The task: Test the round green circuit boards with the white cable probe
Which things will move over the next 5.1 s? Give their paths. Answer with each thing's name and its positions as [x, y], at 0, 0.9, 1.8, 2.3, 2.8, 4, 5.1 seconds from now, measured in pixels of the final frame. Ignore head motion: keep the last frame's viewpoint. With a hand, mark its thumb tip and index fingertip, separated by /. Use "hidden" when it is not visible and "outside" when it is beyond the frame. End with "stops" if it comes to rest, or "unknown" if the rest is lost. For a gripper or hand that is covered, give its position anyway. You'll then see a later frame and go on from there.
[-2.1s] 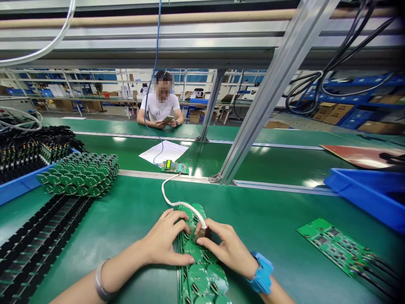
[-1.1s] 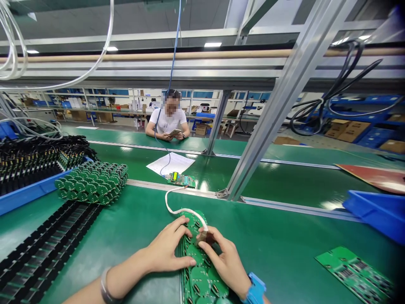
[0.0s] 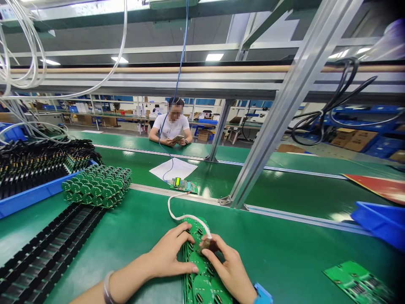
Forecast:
test probe with white cable: [207, 244] [212, 259] [211, 261] [211, 261] [211, 262] [211, 263] [216, 283]
right hand: [203, 247]/[201, 243] [206, 265]/[209, 264] [205, 268]/[209, 269] [205, 269]/[209, 268] [204, 268]/[209, 270] [205, 269]/[210, 271] [208, 301]/[216, 294]

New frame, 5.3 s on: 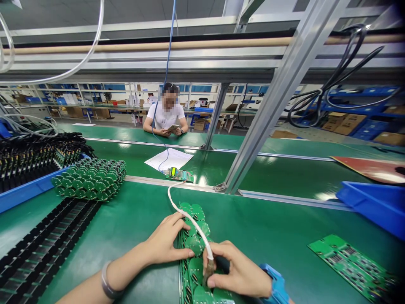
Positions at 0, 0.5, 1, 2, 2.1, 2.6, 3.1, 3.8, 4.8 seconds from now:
test probe with white cable: [209, 266] [209, 274] [209, 273] [208, 269] [208, 269] [208, 269] [208, 269] [208, 207] [205, 200]
panel of round green circuit boards: [198, 253] [198, 253] [198, 252] [197, 252] [197, 252] [198, 252] [198, 251] [198, 245] [199, 244]
right hand: [202, 282]/[208, 274] [204, 285]/[212, 281] [206, 286]/[210, 279] [209, 287]/[208, 275] [209, 287]/[208, 276] [206, 285]/[206, 275] [207, 287]/[207, 275] [205, 204]/[204, 197] [201, 201]/[199, 196]

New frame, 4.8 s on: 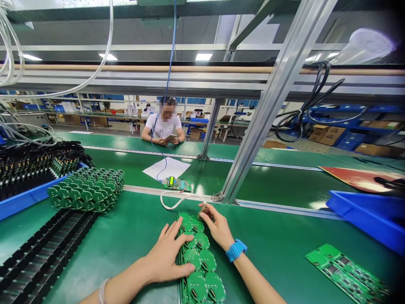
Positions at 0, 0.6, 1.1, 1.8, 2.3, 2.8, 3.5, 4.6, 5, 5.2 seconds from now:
test probe with white cable: [204, 210] [203, 211] [204, 212] [204, 212] [204, 212] [204, 211] [208, 221] stops
right hand: [201, 212]/[198, 206] [201, 213]/[198, 207] [201, 213]/[198, 206] [201, 213]/[198, 207] [200, 213]/[198, 207] [200, 212]/[198, 207] [205, 225]/[204, 220] [204, 226]/[203, 224] stops

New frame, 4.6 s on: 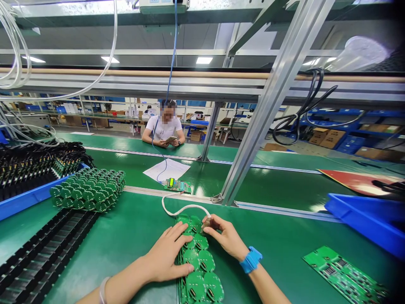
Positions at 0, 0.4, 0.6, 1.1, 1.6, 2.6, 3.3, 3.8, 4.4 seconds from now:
test probe with white cable: [207, 222] [207, 222] [207, 222] [207, 222] [206, 222] [207, 223] [212, 235] stops
right hand: [203, 226]/[203, 225] [203, 227]/[203, 225] [203, 227]/[202, 225] [202, 226]/[202, 225] [202, 226]/[203, 225] [203, 227]/[203, 225] [207, 241]/[208, 238] [208, 241]/[209, 240] [207, 242]/[209, 242]

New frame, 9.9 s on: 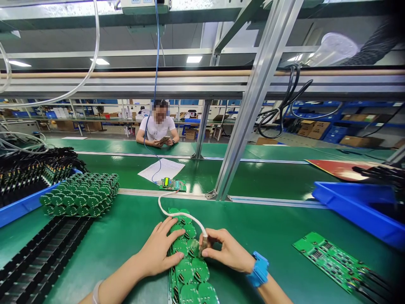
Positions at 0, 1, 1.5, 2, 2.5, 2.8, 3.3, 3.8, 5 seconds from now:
test probe with white cable: [204, 242] [202, 241] [197, 237] [197, 238] [197, 238] [197, 238] [204, 251] [204, 254] [203, 255]
panel of round green circuit boards: [188, 255] [186, 253] [183, 243] stops
left hand: [179, 255]/[186, 232] [176, 252]/[183, 230] [174, 244]/[179, 226] unknown
right hand: [199, 251]/[202, 251] [197, 248]/[200, 249] [193, 241]/[192, 241] [194, 242]/[193, 242] [193, 241]/[193, 242] [193, 242]/[194, 243] [200, 264]/[203, 258] [198, 265]/[202, 263] [199, 266]/[203, 264]

